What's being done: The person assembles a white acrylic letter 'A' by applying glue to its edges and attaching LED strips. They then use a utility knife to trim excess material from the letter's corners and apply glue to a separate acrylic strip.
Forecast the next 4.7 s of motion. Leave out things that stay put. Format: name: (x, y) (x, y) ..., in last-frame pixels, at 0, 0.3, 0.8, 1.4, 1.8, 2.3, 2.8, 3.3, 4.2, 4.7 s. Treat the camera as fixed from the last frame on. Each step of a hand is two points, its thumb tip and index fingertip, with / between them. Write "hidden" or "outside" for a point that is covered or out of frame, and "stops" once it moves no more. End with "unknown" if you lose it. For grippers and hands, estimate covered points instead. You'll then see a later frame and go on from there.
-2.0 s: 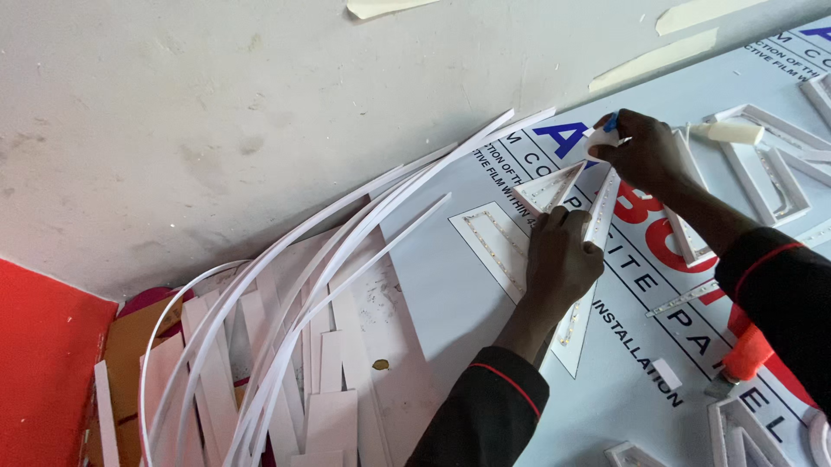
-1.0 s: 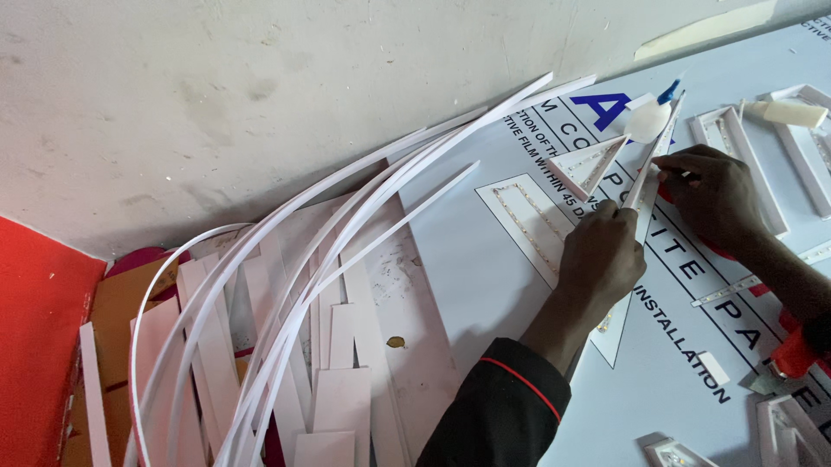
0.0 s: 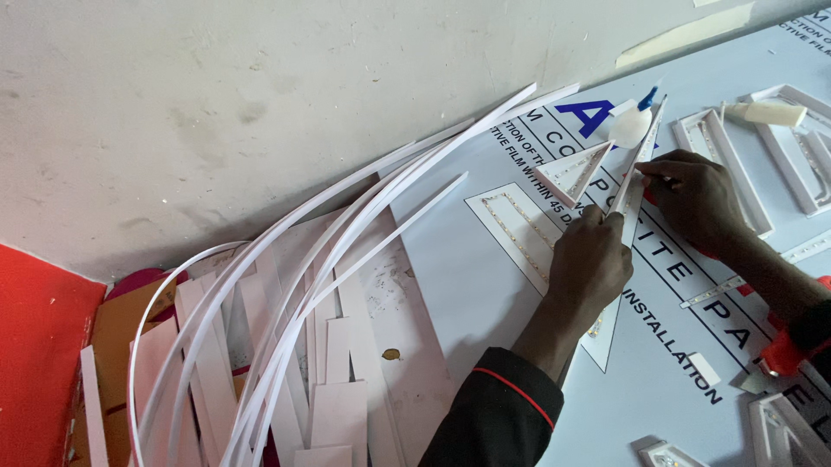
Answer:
slim cream spray bottle: (769, 114) (769, 114) (742, 114) (768, 144) (709, 179) (699, 153) (695, 251) stops
left hand: (617, 248)/(614, 235) (614, 247)/(614, 232) (616, 242)/(616, 220) (609, 243)/(613, 219) (611, 241)/(612, 228) (613, 241)/(612, 229) (618, 243)/(612, 233) (613, 241)/(613, 228) (612, 239)/(611, 222) (607, 233)/(610, 213)
right hand: (653, 179)/(638, 167) (653, 177)/(637, 168) (746, 126)/(749, 89) (730, 154)/(749, 147) (733, 126)/(686, 191) (706, 121)/(684, 167) (666, 161)/(679, 154) (644, 162)/(635, 163) (643, 163)/(637, 167) (649, 158)/(636, 164)

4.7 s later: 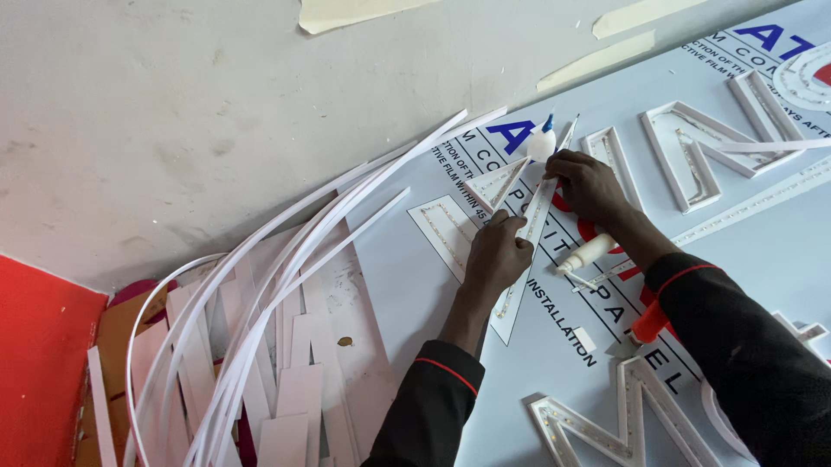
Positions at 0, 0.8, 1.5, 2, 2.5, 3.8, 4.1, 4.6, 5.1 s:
thin white acrylic strip: (527, 214) (529, 214) (529, 214) (530, 216) (516, 232) (513, 229) stops
left hand: (518, 238)/(523, 222) (522, 240)/(526, 222) (516, 240)/(523, 224) (519, 240)/(527, 224) (507, 260)/(511, 241) (505, 275)/(500, 261) (507, 274)/(501, 258) (509, 271)/(500, 258) (496, 271)/(492, 256)
right hand: (557, 174)/(547, 179) (558, 171)/(548, 177) (562, 171)/(556, 177) (564, 172)/(555, 177) (556, 172)/(549, 175) (537, 198)/(529, 185) (535, 192)/(527, 187) (539, 187)/(532, 183) (538, 182)/(537, 180)

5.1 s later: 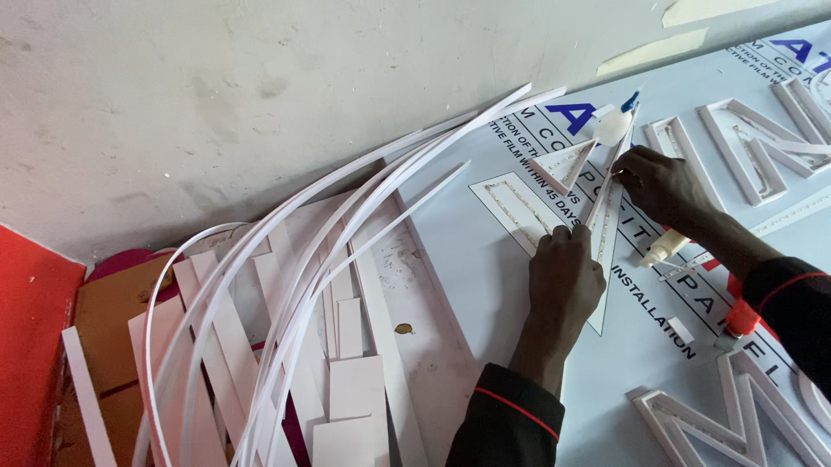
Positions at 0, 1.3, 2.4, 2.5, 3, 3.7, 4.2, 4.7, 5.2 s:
white glue bottle with blue nozzle: (613, 125) (613, 125) (613, 125) (613, 125) (613, 125) (613, 125) (608, 127) (689, 174) (677, 220)
right hand: (616, 173)/(615, 171) (611, 193)/(606, 188) (616, 192)/(606, 187) (615, 193)/(606, 187) (623, 194)/(606, 185) (620, 186)/(610, 177) (587, 144)/(610, 112) (682, 183)/(694, 161) (668, 230)/(670, 206)

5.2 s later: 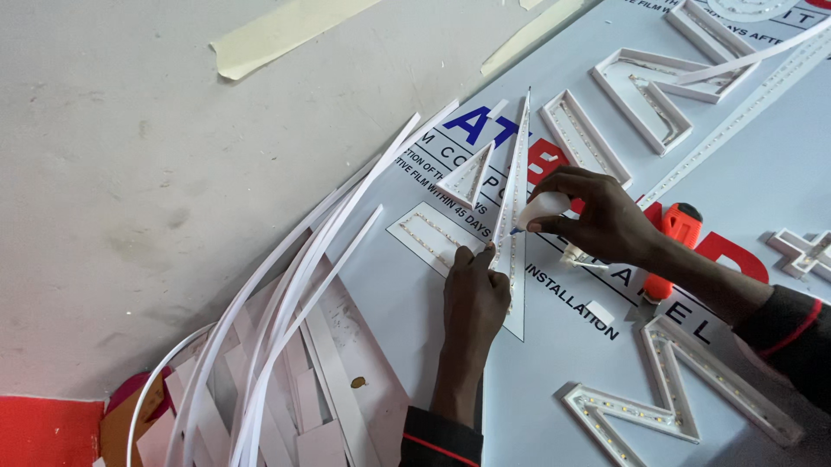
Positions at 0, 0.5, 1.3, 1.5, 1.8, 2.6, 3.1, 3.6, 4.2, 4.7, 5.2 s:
white glue bottle with blue nozzle: (543, 210) (542, 212) (554, 178) (556, 174) (558, 170) (593, 151) (588, 170) stops
slim cream spray bottle: (574, 253) (574, 253) (574, 253) (574, 253) (574, 253) (574, 253) (574, 253) (579, 212) (536, 200) (551, 183) (560, 185)
right hand: (534, 224)/(531, 200) (532, 226)/(531, 206) (544, 190)/(548, 168) (546, 183)/(552, 161) (547, 179)/(554, 159) (578, 170)/(587, 117) (613, 186)/(606, 174) (562, 233)/(553, 212) (531, 179)/(519, 216) (549, 154)/(534, 186) (563, 147)/(534, 175)

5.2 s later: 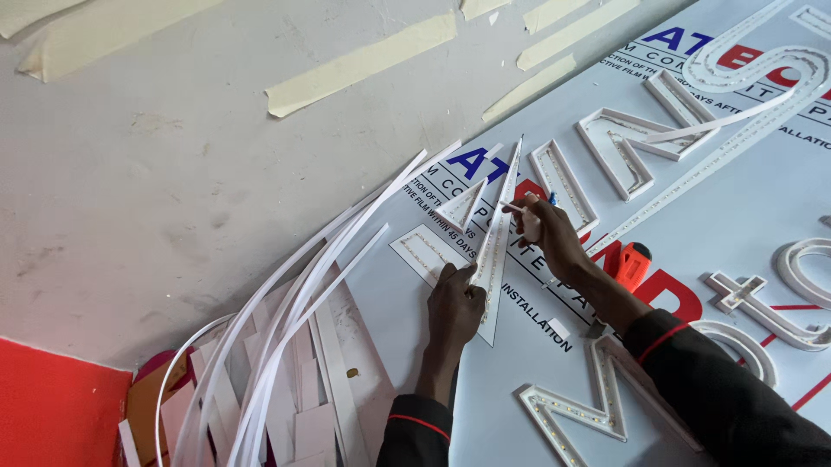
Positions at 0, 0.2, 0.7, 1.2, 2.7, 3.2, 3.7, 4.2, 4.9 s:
slim cream spray bottle: (531, 222) (532, 222) (537, 223) (513, 272) (578, 277) stops
thin white acrylic strip: (479, 257) (478, 259) (477, 260) (475, 260) (473, 264) (475, 264) (479, 258) (481, 251) (467, 287)
left hand: (470, 289)/(473, 270) (471, 289)/(473, 269) (469, 288)/(472, 269) (470, 288)/(471, 270) (467, 290)/(471, 270) (468, 290)/(472, 271) (468, 268)/(473, 265) (468, 263)/(479, 252) (468, 301)/(462, 286)
right hand: (531, 192)/(511, 212) (538, 191)/(508, 206) (542, 197)/(527, 222) (485, 277)/(503, 271) (513, 246)/(488, 227) (509, 249)/(488, 230) (509, 248)/(492, 232) (507, 249)/(492, 234) (536, 288)/(514, 273)

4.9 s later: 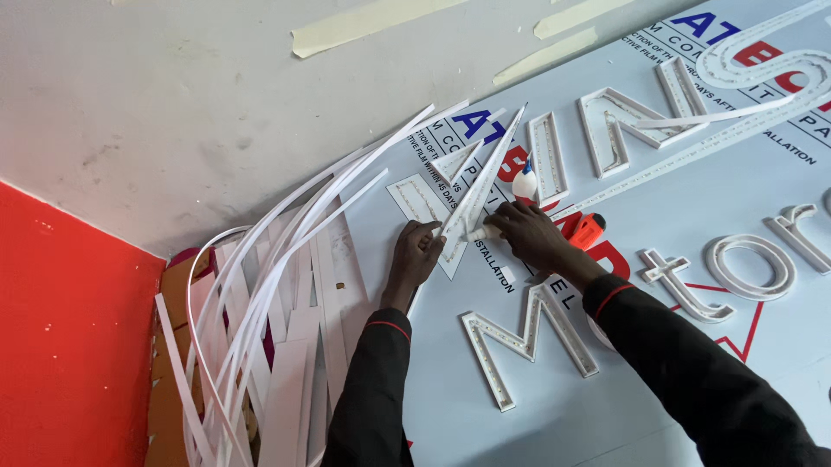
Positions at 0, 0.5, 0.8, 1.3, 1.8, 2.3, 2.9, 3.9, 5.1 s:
orange utility knife: (582, 236) (572, 258) (531, 222) (479, 228) (490, 211) (550, 231) (566, 261) stops
thin white acrylic strip: (444, 227) (448, 227) (449, 226) (449, 223) (436, 218) (437, 215) (428, 203) (439, 204) (444, 209)
left hand: (442, 238)/(441, 226) (451, 234)/(444, 221) (452, 237)/(447, 227) (449, 237)/(447, 228) (423, 229)/(431, 218) (418, 206)/(432, 204) (404, 198)/(417, 202) (433, 196)/(436, 205) (434, 203)/(443, 206)
right hand: (500, 236)/(484, 221) (594, 263)/(570, 244) (553, 235)/(536, 207) (486, 244)/(472, 218) (497, 236)/(486, 202) (555, 252)/(553, 220) (463, 254)/(457, 233) (464, 256)/(454, 242) (461, 258)/(459, 245)

